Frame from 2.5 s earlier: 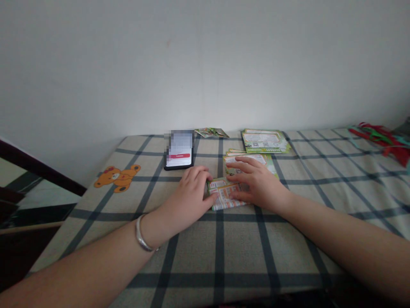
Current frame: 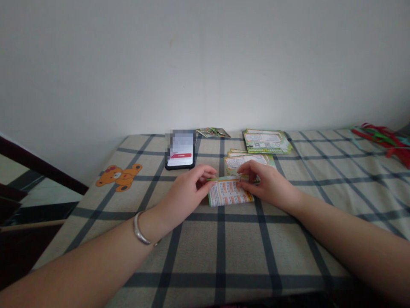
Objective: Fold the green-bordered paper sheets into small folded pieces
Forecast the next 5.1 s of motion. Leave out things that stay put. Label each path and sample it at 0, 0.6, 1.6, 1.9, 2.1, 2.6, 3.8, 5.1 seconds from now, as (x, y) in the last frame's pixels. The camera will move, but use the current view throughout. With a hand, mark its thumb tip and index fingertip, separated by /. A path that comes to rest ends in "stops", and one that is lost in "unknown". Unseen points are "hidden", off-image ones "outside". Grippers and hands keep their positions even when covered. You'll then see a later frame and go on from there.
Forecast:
left hand: (214, 182)/(217, 175) (212, 181)/(213, 177) (209, 179)/(211, 180) (209, 179)/(210, 180) (210, 180)/(211, 181) (212, 182)/(210, 182) (209, 185)/(213, 186) (213, 197)/(211, 192)
right hand: (240, 183)/(240, 176) (241, 181)/(244, 178) (243, 179)/(245, 180) (243, 180)/(245, 181) (241, 180)/(243, 181) (239, 181)/(241, 181) (242, 182)/(233, 188) (235, 197)/(235, 191)

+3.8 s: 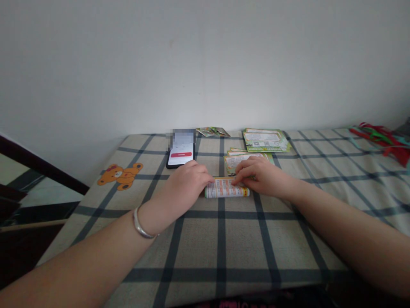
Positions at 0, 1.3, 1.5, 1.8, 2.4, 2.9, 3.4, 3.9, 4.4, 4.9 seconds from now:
left hand: (210, 183)/(213, 184) (214, 194)/(211, 190) (210, 191)/(210, 189) (208, 194)/(209, 195) (210, 197)/(216, 200) (212, 201)/(213, 201) (216, 195)/(216, 196) (215, 196)/(216, 198) (212, 198)/(216, 197) (207, 198)/(211, 200)
right hand: (241, 179)/(233, 186) (235, 194)/(235, 188) (235, 193)/(236, 188) (232, 199)/(224, 199) (230, 203)/(221, 206) (234, 207)/(219, 205) (232, 197)/(221, 197) (233, 198)/(222, 197) (238, 198)/(226, 198) (243, 196)/(233, 199)

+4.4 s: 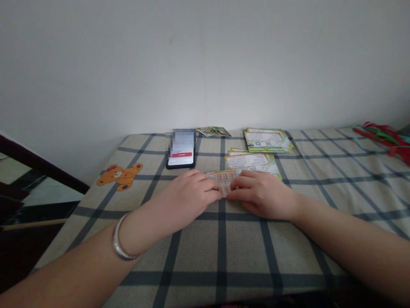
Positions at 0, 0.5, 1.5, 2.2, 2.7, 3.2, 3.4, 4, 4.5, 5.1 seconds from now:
green-bordered printed paper sheet: (225, 183) (226, 184) (228, 184) (227, 183) (228, 184) (228, 183) (228, 183) (229, 184) (231, 186) (233, 191)
left hand: (212, 200)/(216, 199) (207, 200)/(211, 202) (203, 199)/(207, 205) (207, 199)/(209, 200) (208, 197)/(211, 197) (207, 197)/(209, 196) (206, 194)/(209, 194) (214, 196)/(214, 194) (214, 193)/(217, 192) (214, 192)/(215, 189)
right hand: (239, 201)/(226, 200) (245, 199)/(234, 201) (259, 195)/(251, 202) (263, 193)/(253, 202) (249, 196)/(239, 188) (250, 195)/(242, 192) (248, 194)/(244, 192) (243, 192)/(245, 192) (248, 200)/(239, 200) (244, 205)/(237, 206)

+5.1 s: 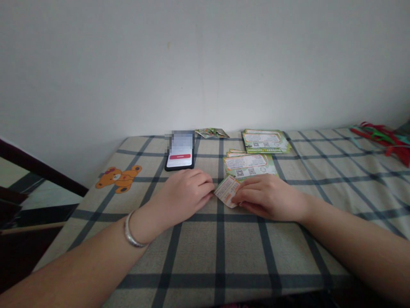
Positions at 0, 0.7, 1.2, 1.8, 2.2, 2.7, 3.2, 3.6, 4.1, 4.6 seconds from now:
left hand: (212, 194)/(213, 191) (213, 194)/(217, 188) (215, 193)/(221, 189) (218, 193)/(224, 188) (219, 194)/(223, 191) (220, 196)/(225, 193) (214, 188)/(217, 189) (214, 184)/(216, 179) (215, 186)/(217, 181) (216, 184)/(215, 183)
right hand: (241, 206)/(235, 207) (240, 205)/(235, 203) (233, 199)/(238, 192) (229, 195)/(230, 176) (228, 195)/(231, 185) (227, 198)/(237, 193) (232, 192)/(232, 184) (235, 185)/(234, 183) (234, 185)/(234, 183) (234, 183)/(239, 182)

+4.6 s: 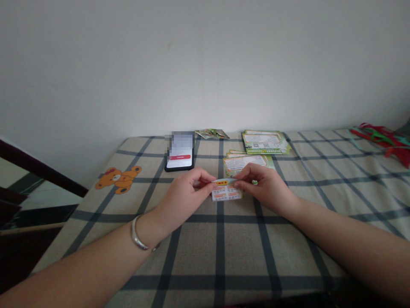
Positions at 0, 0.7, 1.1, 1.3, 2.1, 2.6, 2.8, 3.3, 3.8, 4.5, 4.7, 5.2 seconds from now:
green-bordered printed paper sheet: (227, 190) (227, 195) (232, 181) (231, 181) (230, 186) (228, 192) (226, 192) (225, 185) (225, 187) stops
left hand: (216, 185)/(215, 184) (220, 193)/(221, 194) (216, 187)/(218, 184) (216, 188)/(217, 187) (214, 189)/(213, 193) (220, 193)/(221, 193) (216, 188)/(219, 190) (214, 181)/(216, 176) (212, 181)/(216, 179) (212, 180)/(215, 180) (212, 181)/(215, 182) (210, 182)/(211, 183)
right hand: (233, 184)/(239, 183) (234, 191)/(233, 192) (241, 177)/(244, 181) (242, 177)/(245, 181) (241, 183)/(241, 187) (235, 192)/(235, 192) (234, 192)/(234, 183) (238, 181)/(235, 175) (236, 181)/(236, 179) (236, 181)/(235, 180) (235, 183)/(235, 182) (234, 183)/(231, 182)

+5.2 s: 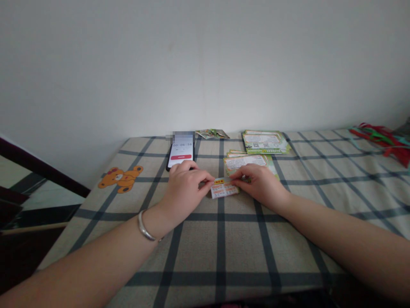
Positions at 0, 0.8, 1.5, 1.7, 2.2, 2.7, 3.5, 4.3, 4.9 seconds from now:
left hand: (211, 181)/(212, 182) (213, 183)/(211, 184) (213, 185)/(213, 182) (213, 187)/(214, 187) (206, 193)/(214, 191) (201, 199)/(211, 195) (199, 208)/(210, 205) (197, 203)/(210, 205) (204, 206)/(221, 200)
right hand: (235, 181)/(231, 181) (231, 181)/(231, 180) (231, 180)/(232, 179) (231, 180)/(232, 179) (232, 179)/(229, 180) (227, 199)/(219, 198) (227, 203)/(218, 200) (234, 198)/(226, 201) (233, 195)/(227, 197)

